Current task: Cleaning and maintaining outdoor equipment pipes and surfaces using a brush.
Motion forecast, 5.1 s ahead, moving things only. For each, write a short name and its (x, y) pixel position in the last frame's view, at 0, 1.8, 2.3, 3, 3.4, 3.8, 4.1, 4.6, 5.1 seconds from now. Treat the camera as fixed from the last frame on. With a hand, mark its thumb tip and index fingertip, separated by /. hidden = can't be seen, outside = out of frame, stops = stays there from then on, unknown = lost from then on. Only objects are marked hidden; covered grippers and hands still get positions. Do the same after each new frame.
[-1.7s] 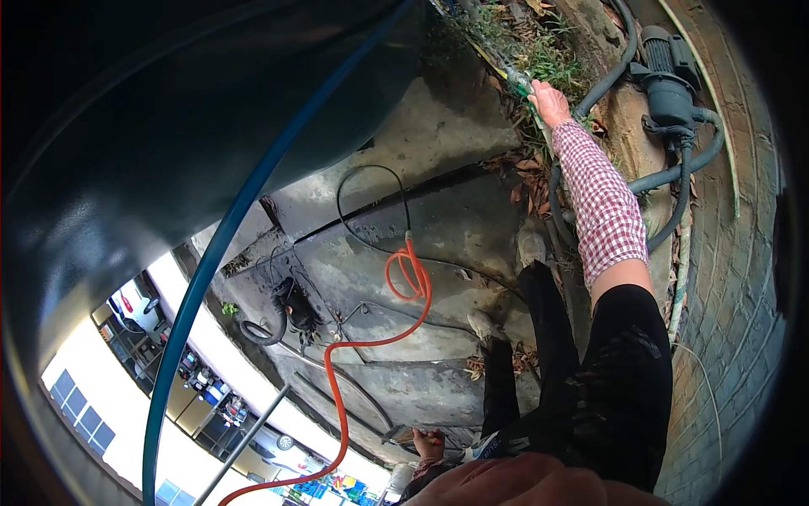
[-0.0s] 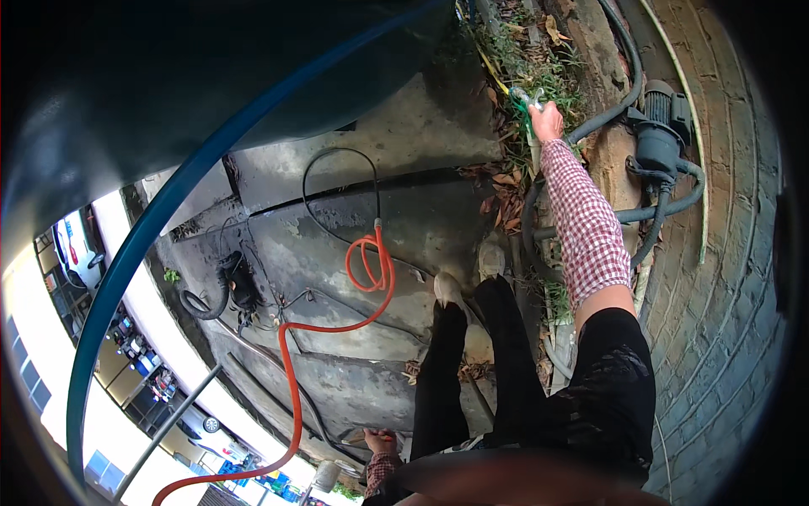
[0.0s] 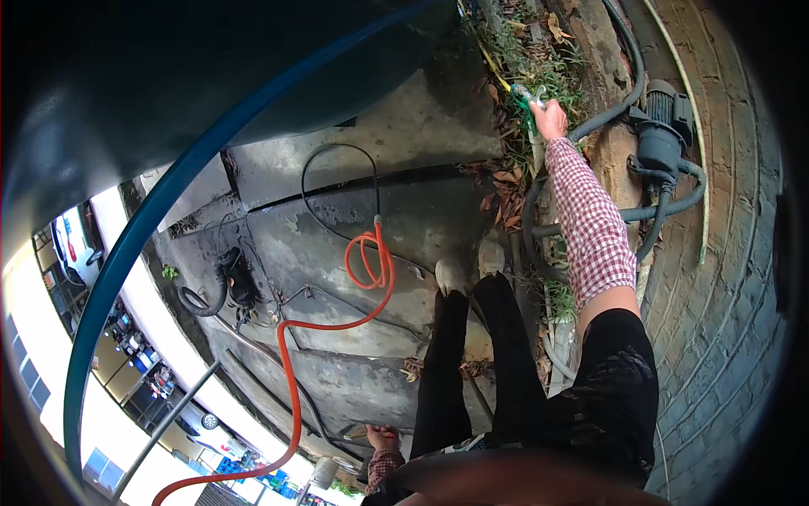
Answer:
wooden-handled paintbrush with black bristles: (358, 433) (394, 407) (389, 409) (380, 368) (403, 313) (436, 243) (465, 152) (499, 74) (492, 73)
silver tap knob: (538, 100) (535, 71) (516, 80) (543, 99) (539, 101) (534, 102) (541, 107) stops
left hand: (362, 424)/(373, 427) (400, 409)/(411, 419) (397, 409)/(409, 419) (395, 376)/(400, 393) (416, 329)/(418, 339) (445, 268)/(450, 272) (467, 171)/(468, 174) (487, 83)/(477, 81) (482, 78)/(474, 79)
right hand: (534, 102)/(550, 103) (535, 87)/(528, 74) (517, 84)/(517, 73) (540, 101)/(555, 95) (537, 103)/(546, 97) (532, 106)/(538, 97) (541, 122)/(562, 109) (439, 290)/(453, 275) (453, 274)/(466, 263)

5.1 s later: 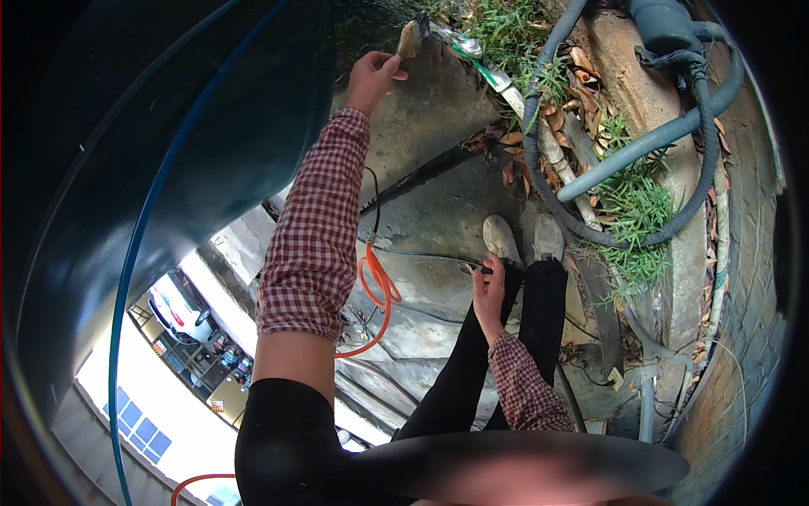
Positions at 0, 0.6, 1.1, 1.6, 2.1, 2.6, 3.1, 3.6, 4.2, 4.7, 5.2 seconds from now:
left hand: (397, 55)/(396, 60) (402, 49)/(396, 60) (399, 52)/(384, 45) (396, 57)/(393, 47) (402, 59)/(401, 49) (408, 56)/(398, 61) (405, 53)/(390, 54) (398, 59)/(390, 53) (406, 54)/(391, 59) (398, 58)/(386, 53) (396, 61)/(386, 54)
right hand: (477, 271)/(491, 254) (485, 266)/(495, 251) (490, 264)/(497, 251) (495, 262)/(500, 249) stops

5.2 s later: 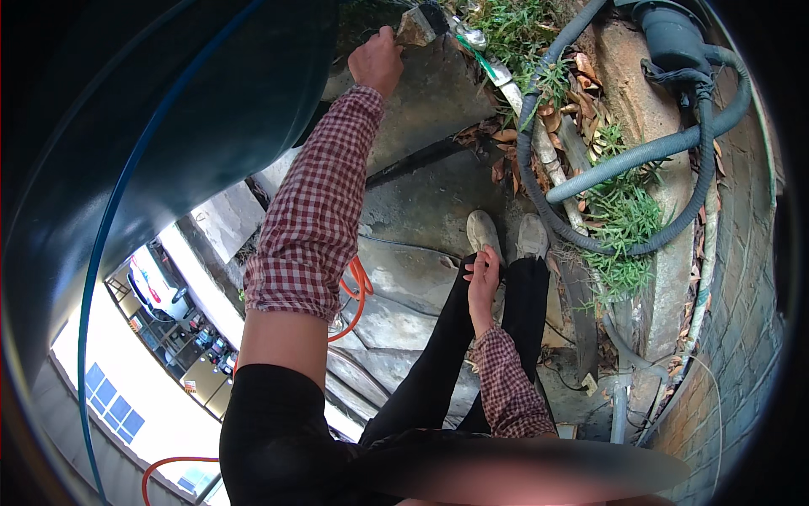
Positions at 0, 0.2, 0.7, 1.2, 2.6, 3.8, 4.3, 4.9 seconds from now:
wooden-handled paintbrush with black bristles: (416, 29) (416, 34) (415, 35) (412, 29) (422, 35) (440, 158) (435, 159) (411, 66)
left hand: (398, 45)/(389, 37) (396, 49)/(388, 41) (393, 49)/(386, 44) (391, 43)/(385, 40) (409, 46)/(411, 59) (420, 169)/(438, 185) (414, 171)/(432, 186) (406, 81)/(416, 87)
right hand: (480, 255)/(484, 246) (479, 256)/(483, 246) (482, 254)/(484, 246) (481, 249)/(483, 241) (478, 249)/(479, 242) (482, 125)/(476, 125) (490, 113)/(490, 119) (494, 100)/(497, 98)

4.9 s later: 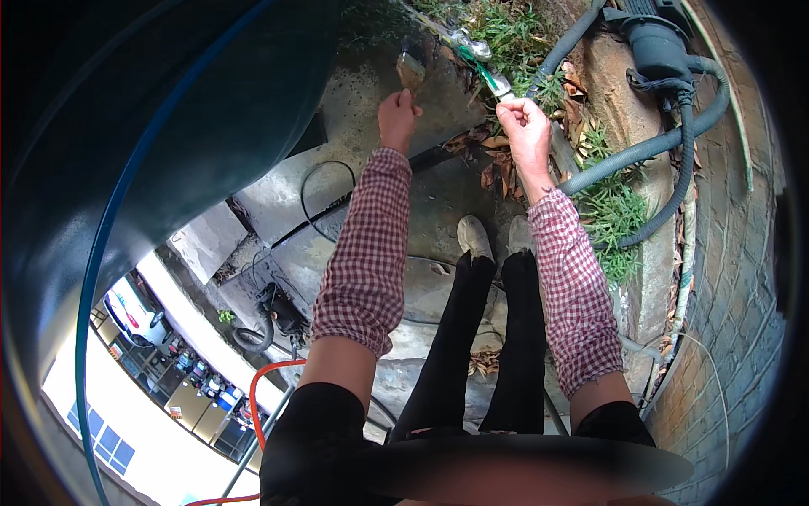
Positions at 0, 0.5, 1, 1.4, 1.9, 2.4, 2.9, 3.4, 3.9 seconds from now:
wooden-handled paintbrush with black bristles: (411, 73) (437, 41) (443, 37) (452, 32) (445, 28) (456, 30) (415, 40) stops
left hand: (407, 89)/(414, 95) (424, 51)/(420, 58) (435, 56)/(433, 62) (449, 53)/(446, 58) (448, 47)/(452, 55) (455, 50)/(457, 58) (409, 60)/(398, 56) (385, 48)/(383, 42) (382, 40)/(389, 36)
right hand: (500, 108)/(502, 107) (495, 20)/(501, 8) (438, 6)/(458, 22) (453, 15)/(451, 16) (449, 13)/(444, 15) (451, 2)/(458, 12) (433, 51)/(432, 38) (441, 18)/(429, 15) (425, 13)/(404, 14)

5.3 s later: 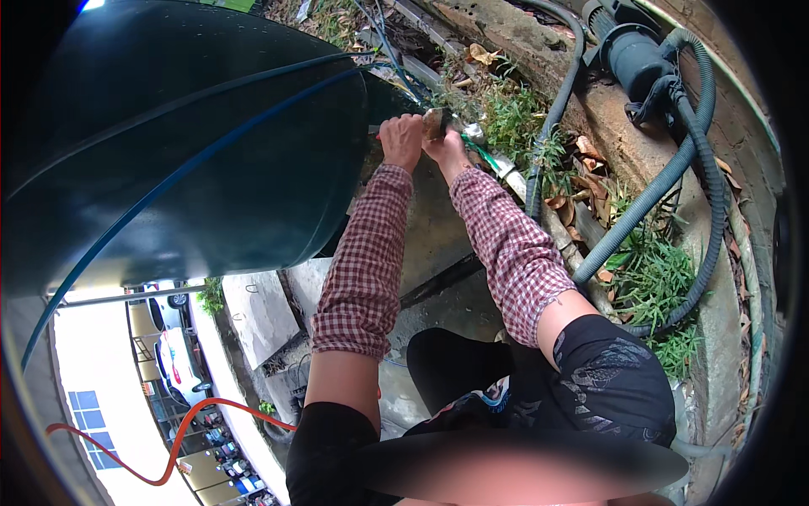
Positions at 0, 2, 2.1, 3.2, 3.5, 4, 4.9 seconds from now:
wooden-handled paintbrush with black bristles: (432, 124) (418, 137) (415, 138) (428, 130) (417, 147) (427, 134) (448, 142)
left hand: (414, 122)/(415, 125) (398, 136)/(400, 135) (393, 139)/(395, 137) (415, 139)/(410, 145) (405, 148)/(399, 151) (410, 139)/(404, 143) (440, 157)/(439, 154)
right hand: (447, 118)/(432, 108) (441, 137)/(429, 127) (435, 134)/(422, 125) (444, 128)/(437, 125) (443, 130)/(424, 133) (442, 150)/(434, 148) (445, 148)/(440, 154)

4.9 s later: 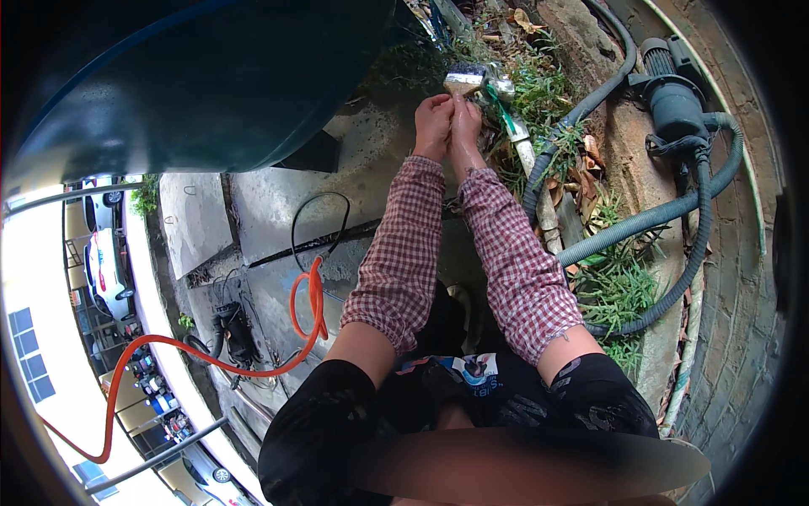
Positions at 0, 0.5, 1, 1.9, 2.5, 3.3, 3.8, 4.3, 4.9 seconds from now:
wooden-handled paintbrush with black bristles: (461, 86) (461, 95) (469, 85) (417, 98) (413, 96) (401, 139) (408, 194) (440, 267) (432, 351)
silver tap knob: (504, 89) (504, 89) (504, 89) (504, 89) (504, 89) (490, 87) (491, 90) (480, 85) (480, 85)
left hand: (449, 97)/(447, 94) (442, 97)/(461, 100) (458, 95)/(469, 97) (408, 105)/(420, 111) (407, 104)/(417, 109) (402, 160)/(414, 164) (405, 227)/(417, 227) (430, 295)/(442, 287) (420, 374)/(436, 373)
right hand: (455, 91)/(447, 95) (456, 103)/(461, 103) (460, 92)/(463, 97) (480, 68)/(473, 61) (476, 70)/(467, 62) (504, 101)/(513, 72) (510, 106)/(513, 81) (520, 110)/(525, 76) (527, 296)/(545, 260)

